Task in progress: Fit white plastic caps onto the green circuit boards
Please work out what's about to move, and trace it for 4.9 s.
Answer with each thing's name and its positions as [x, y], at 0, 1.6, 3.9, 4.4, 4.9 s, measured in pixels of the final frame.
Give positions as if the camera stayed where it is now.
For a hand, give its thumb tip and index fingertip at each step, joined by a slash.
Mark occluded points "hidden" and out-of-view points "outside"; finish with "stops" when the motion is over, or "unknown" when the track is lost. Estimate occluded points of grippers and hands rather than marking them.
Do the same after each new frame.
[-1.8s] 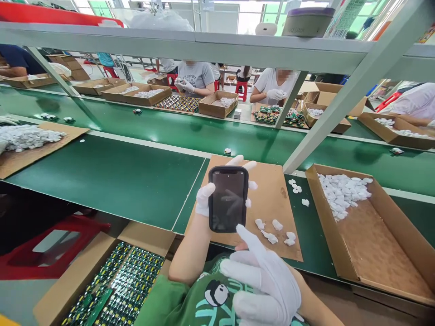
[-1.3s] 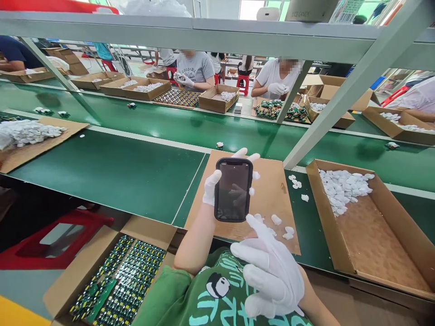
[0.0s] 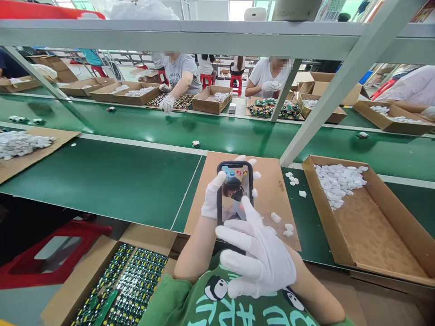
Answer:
black smartphone: [235, 193] [234, 201] [216, 17] stops
right hand: [233, 298]/[219, 256] [297, 248]/[283, 202] [228, 13]/[235, 2] [194, 55]/[203, 24] unknown

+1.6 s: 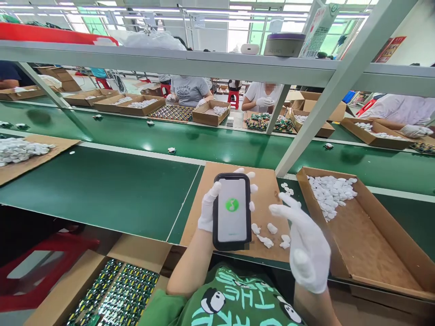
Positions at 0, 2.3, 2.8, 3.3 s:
black smartphone: [232, 211] [218, 51] stops
right hand: [291, 255]/[278, 211] [228, 47]/[234, 39] [199, 81]/[208, 58] unknown

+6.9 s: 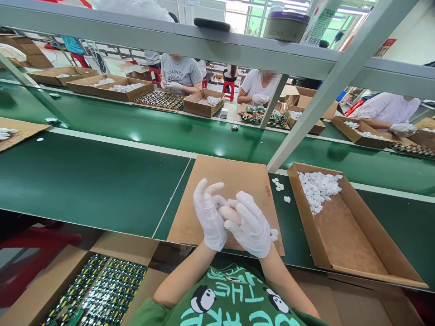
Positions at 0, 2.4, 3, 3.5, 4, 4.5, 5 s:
small pale pink earbud case: [229, 215] [238, 220] [233, 218] [241, 217] [240, 221] [235, 216] [233, 214]
left hand: [210, 189]/[207, 182] [221, 197]/[239, 200] [217, 203]/[224, 191] [239, 208]/[246, 195] [240, 209]/[251, 199] [235, 202]/[242, 197] [241, 210]/[246, 199]
right hand: [229, 222]/[239, 208] [233, 220]/[246, 200] [233, 221]/[246, 201] [243, 211]/[257, 190] [250, 214]/[271, 197] [265, 220]/[279, 185] [245, 217]/[253, 197]

